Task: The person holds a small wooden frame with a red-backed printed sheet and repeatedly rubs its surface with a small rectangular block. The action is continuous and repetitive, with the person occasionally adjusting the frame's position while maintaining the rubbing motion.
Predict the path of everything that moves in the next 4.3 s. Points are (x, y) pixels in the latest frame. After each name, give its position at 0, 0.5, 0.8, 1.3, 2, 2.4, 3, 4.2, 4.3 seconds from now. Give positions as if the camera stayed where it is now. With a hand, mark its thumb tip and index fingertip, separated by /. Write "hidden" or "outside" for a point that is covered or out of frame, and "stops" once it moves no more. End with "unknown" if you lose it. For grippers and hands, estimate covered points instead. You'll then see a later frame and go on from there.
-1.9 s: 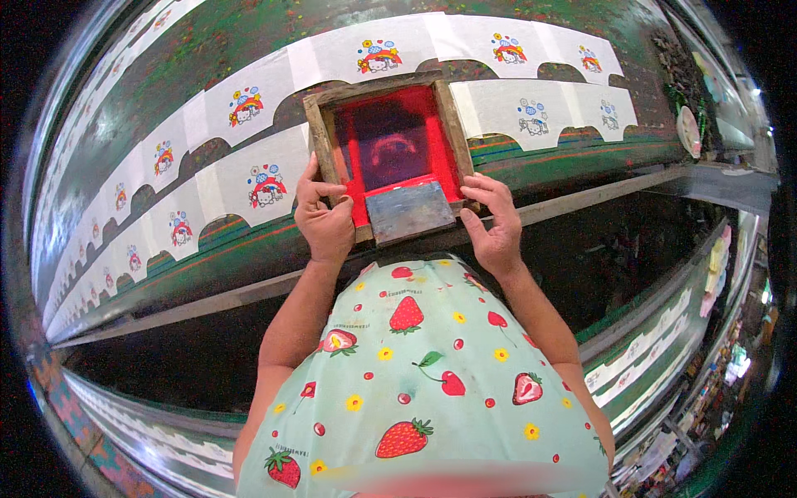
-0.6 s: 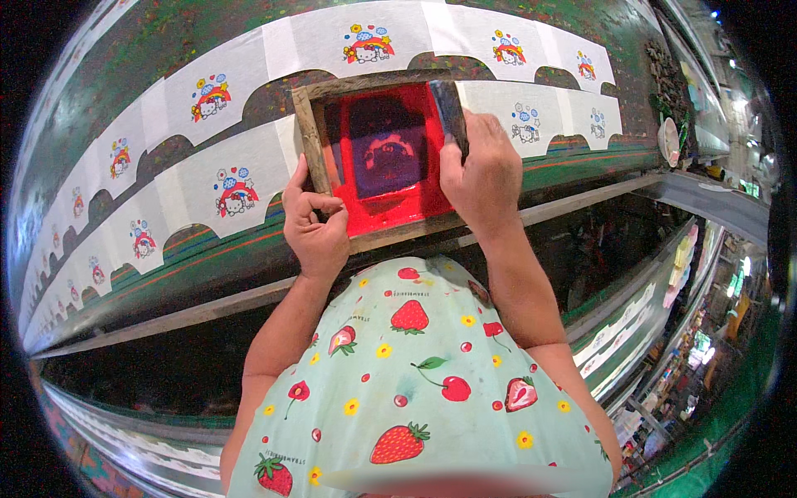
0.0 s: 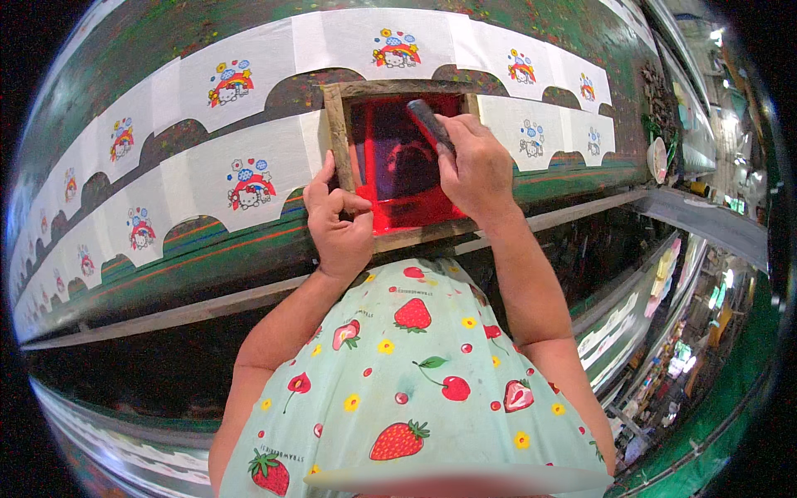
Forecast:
wooden screen-printing frame with red mesh: (406, 162) (406, 163) (402, 160) (434, 151) (526, 149) (510, 146) (518, 148) stops
gray rectangular squeegee block: (431, 127) (407, 124) (415, 210) (444, 216) (530, 197) (543, 198) (536, 195) stops
left hand: (359, 209)/(360, 211) (357, 207)/(359, 209) (353, 207)/(353, 207) (372, 195)/(372, 196) (476, 173)/(479, 171) (472, 175)/(477, 175) (481, 176)/(485, 177) (483, 177)/(488, 172) (482, 176)/(488, 170)
right hand: (443, 147)/(439, 120) (437, 133)/(418, 118) (434, 224)/(419, 205) (491, 215)/(499, 193) (562, 204)/(568, 188) (554, 219)/(564, 205) (550, 203)/(542, 193) (540, 213)/(534, 199) (539, 214)/(534, 200)

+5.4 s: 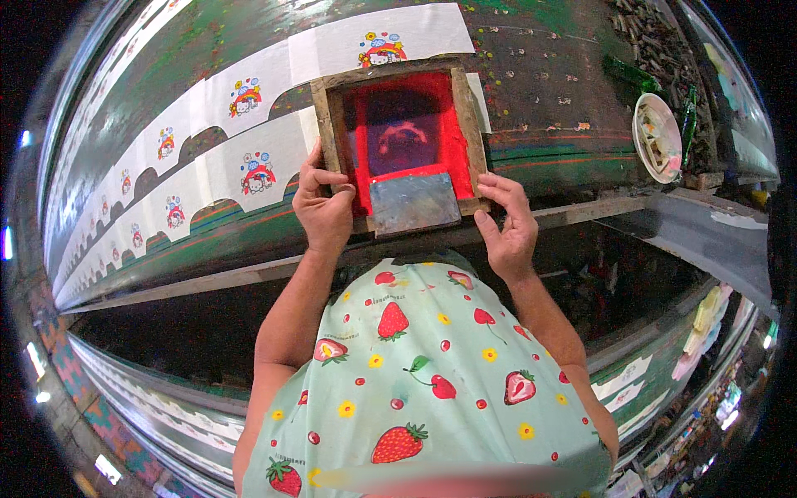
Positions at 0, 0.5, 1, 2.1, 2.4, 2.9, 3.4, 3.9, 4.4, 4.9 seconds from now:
wooden screen-printing frame with red mesh: (398, 143) (400, 143) (403, 143) (403, 141) (401, 142) (400, 137) (267, 215) (251, 210) (331, 185) (562, 244)
gray rectangular squeegee block: (415, 203) (410, 201) (409, 199) (401, 173) (408, 202) (419, 205) (297, 288) (263, 280) (314, 261) (506, 287)
left hand: (346, 186)/(342, 182) (347, 189)/(343, 186) (350, 192)/(348, 191) (349, 191)/(350, 188) (346, 186)/(345, 184) (343, 190)/(339, 192) (238, 285)/(225, 299) (223, 269)/(211, 272) (260, 220)/(248, 214) (458, 202)/(473, 197)
right hand: (475, 212)/(480, 188) (433, 234)/(422, 215) (431, 219)/(416, 202) (420, 191)/(403, 177) (425, 229)/(411, 208) (470, 199)/(482, 159) (364, 281)/(341, 239) (322, 288)/(301, 248) (379, 299)/(383, 263) (542, 333)/(567, 318)

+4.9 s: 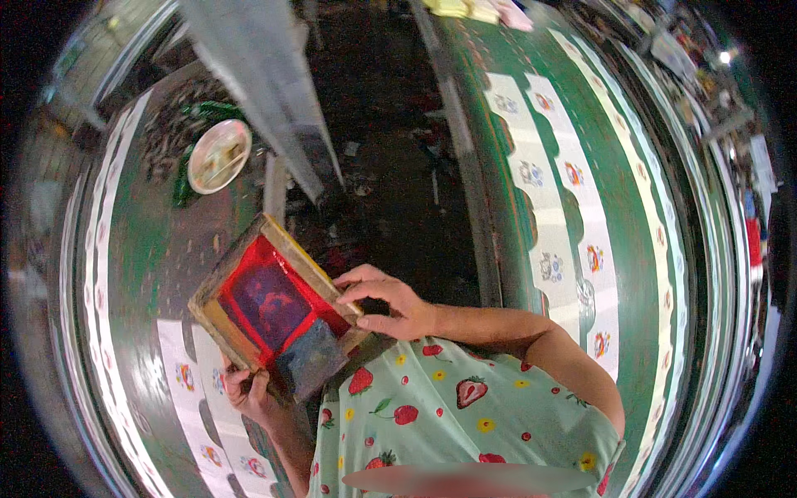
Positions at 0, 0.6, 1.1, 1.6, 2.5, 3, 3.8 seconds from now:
wooden screen-printing frame with red mesh: (279, 304) (469, 176) (541, 180) (540, 216) (566, 71) (493, 112) (495, 109)
gray rectangular squeegee block: (311, 360) (458, 226) (516, 193) (510, 221) (542, 65) (465, 104) (469, 103)
left hand: (262, 376)/(249, 372) (400, 191)/(398, 177) (499, 160)/(505, 154) (511, 181)/(526, 177) (541, 51)/(549, 45) (468, 91)/(472, 89) (470, 94)/(472, 92)
right hand: (358, 326)/(338, 303) (512, 251)/(518, 230) (552, 247)/(559, 239) (529, 282)/(538, 280) (574, 110)/(597, 121) (477, 134)/(497, 144) (473, 122)/(494, 122)

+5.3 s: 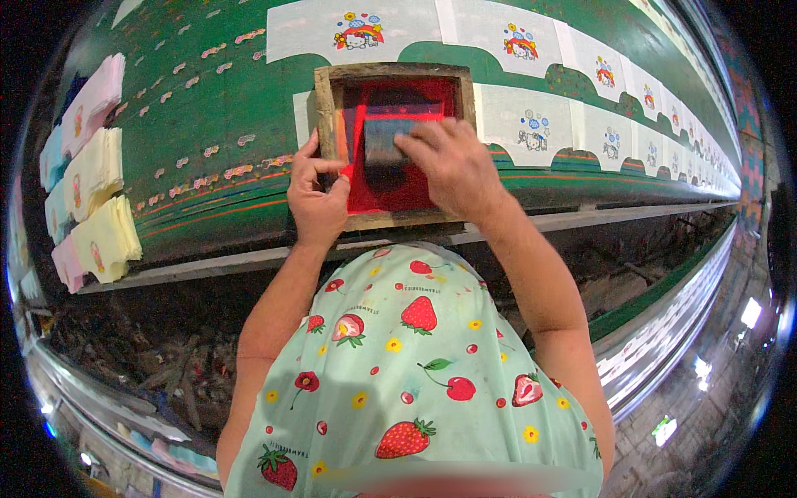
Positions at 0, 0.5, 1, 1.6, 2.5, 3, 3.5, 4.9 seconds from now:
wooden screen-printing frame with red mesh: (396, 144) (397, 146) (410, 142) (393, 139) (524, 141) (519, 140) stops
gray rectangular squeegee block: (398, 141) (398, 202) (409, 203) (397, 203) (524, 195) (520, 194) (510, 192) (532, 163)
left hand: (342, 176)/(337, 160) (445, 357)/(487, 366) (342, 275)/(320, 280) (327, 173)/(323, 147) (472, 162)/(474, 157) (473, 162)/(475, 159) (465, 162)/(467, 159) (469, 156)/(469, 156)
right hand: (428, 160)/(404, 139) (414, 241)/(404, 217) (443, 236)/(444, 219) (468, 215)/(470, 183) (565, 209)/(574, 190) (580, 208)/(588, 192) (580, 211)/(587, 204) (558, 170)/(546, 159)

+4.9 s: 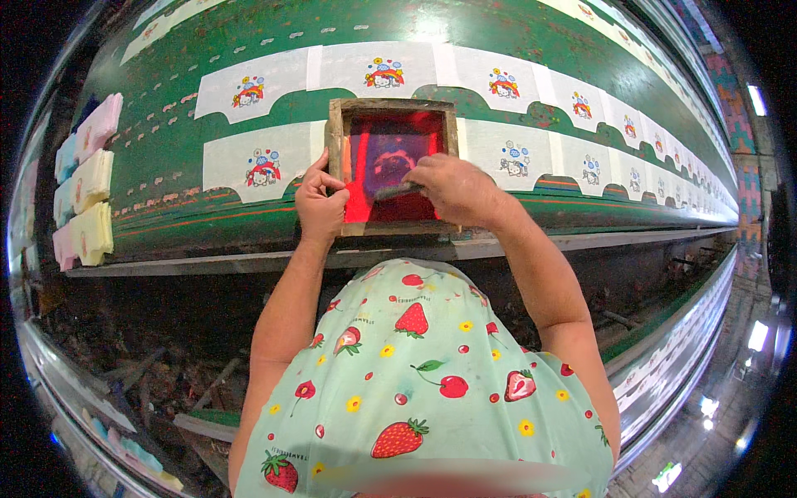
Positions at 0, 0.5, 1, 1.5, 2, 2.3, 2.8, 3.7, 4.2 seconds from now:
wooden screen-printing frame with red mesh: (394, 164) (397, 167) (394, 168) (439, 162) (509, 167) (509, 168) stops
gray rectangular squeegee block: (401, 189) (396, 132) (392, 216) (444, 217) (510, 212) (512, 214) (519, 217) (518, 206) (516, 145)
left hand: (344, 190)/(340, 188) (347, 191)/(345, 191) (342, 191)/(341, 191) (384, 188)/(382, 187) (456, 184)/(457, 182) (453, 185)/(453, 184) (460, 195)/(462, 195) (466, 197)/(467, 198) (468, 194)/(471, 192)
right hand: (427, 193)/(410, 182) (425, 142)/(405, 128) (409, 235)/(396, 216) (492, 226)/(500, 206) (547, 227)/(555, 210) (554, 227)/(560, 210) (535, 243)/(529, 229) (541, 211)/(531, 198) (535, 159)/(522, 141)

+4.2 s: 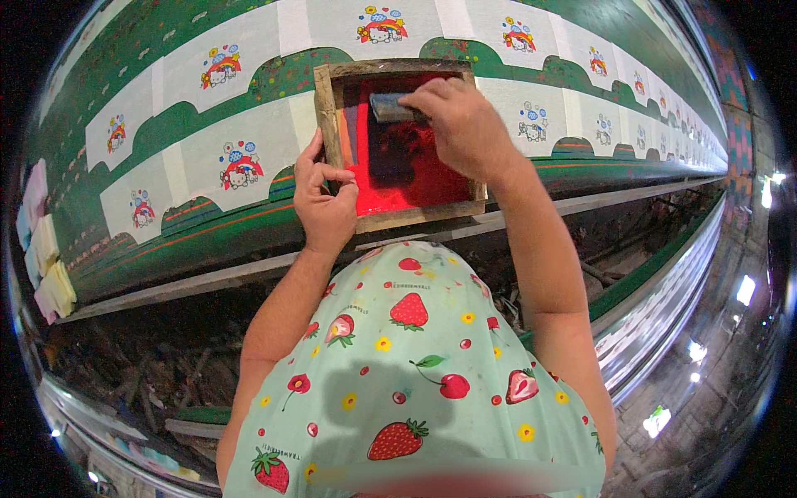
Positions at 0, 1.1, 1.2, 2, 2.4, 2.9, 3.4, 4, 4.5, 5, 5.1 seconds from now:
wooden screen-printing frame with red mesh: (400, 143) (497, 134) (505, 134) (508, 125) (514, 128) (523, 130) (525, 132) (524, 130) (539, 130) (593, 135) (594, 135)
gray rectangular squeegee block: (400, 107) (501, 189) (508, 188) (543, 181) (534, 181) (534, 179) (529, 107) (532, 164) (540, 180) (592, 174) (593, 174)
left hand: (347, 180)/(348, 179) (436, 161)/(440, 151) (449, 159)/(454, 149) (463, 148)/(466, 143) (469, 153)/(472, 151) (480, 156)/(483, 156) (479, 153)/(481, 155) (480, 150)/(482, 137) (483, 152)/(487, 149) (557, 150)/(562, 145) (556, 149)/(561, 146)
right hand: (432, 121)/(409, 101) (537, 195)/(548, 177) (545, 194)/(555, 177) (559, 201)/(568, 186) (542, 201)/(541, 184) (545, 193)/(539, 178) (550, 115)/(539, 103) (541, 180)/(533, 162) (568, 192)/(575, 176) (611, 185)/(620, 171) (612, 186)/(621, 172)

